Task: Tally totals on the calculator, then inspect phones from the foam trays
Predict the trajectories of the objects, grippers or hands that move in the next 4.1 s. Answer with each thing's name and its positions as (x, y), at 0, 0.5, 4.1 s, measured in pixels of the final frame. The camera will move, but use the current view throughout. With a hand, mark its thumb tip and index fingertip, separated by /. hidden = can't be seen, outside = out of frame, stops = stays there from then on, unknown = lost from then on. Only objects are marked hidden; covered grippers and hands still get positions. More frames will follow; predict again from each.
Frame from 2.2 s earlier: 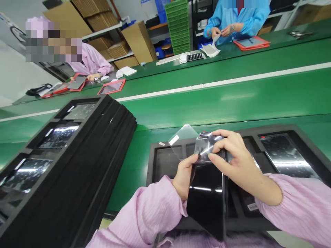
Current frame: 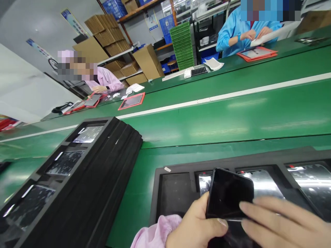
smartphone: (229, 207) (224, 203) (181, 212)
smartphone: (313, 187) (313, 187) outside
clear protective film: (228, 217) (216, 210) hidden
left hand: (240, 230)/(236, 202) (222, 207)/(221, 196) (183, 209)/(177, 189)
right hand: (258, 235)/(244, 239) outside (303, 197)/(298, 189)

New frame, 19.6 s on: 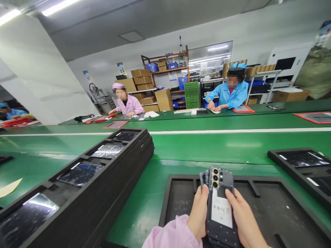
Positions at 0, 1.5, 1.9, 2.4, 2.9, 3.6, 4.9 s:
stack of smartphones: (218, 207) (226, 226) (220, 217) (216, 211) (215, 208) (218, 210) (226, 200)
left hand: (208, 183)/(212, 185) (228, 247)/(208, 199) (205, 178)/(209, 181) (209, 168)/(216, 175) (213, 176)/(218, 174) (218, 185)/(219, 177) (206, 182)/(215, 185)
right hand: (226, 186)/(222, 183) (222, 228)/(218, 211) (218, 220)/(220, 189) (216, 209)/(213, 191) (217, 208)/(214, 192) (226, 205)/(216, 189) (222, 209)/(223, 193)

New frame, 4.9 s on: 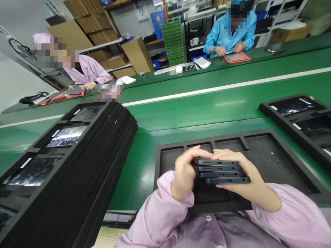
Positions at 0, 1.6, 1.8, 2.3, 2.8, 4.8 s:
stack of smartphones: (221, 172) (222, 215) (223, 219) (222, 216) (221, 211) (215, 189)
left hand: (196, 157)/(206, 155) (221, 226)/(211, 195) (223, 231)/(217, 202) (221, 227)/(213, 198) (216, 221)/(211, 195) (210, 213)/(203, 176)
right hand: (216, 182)/(216, 164) outside/(224, 206) outside/(224, 208) outside/(223, 209) (227, 246)/(220, 202) (225, 211)/(214, 181)

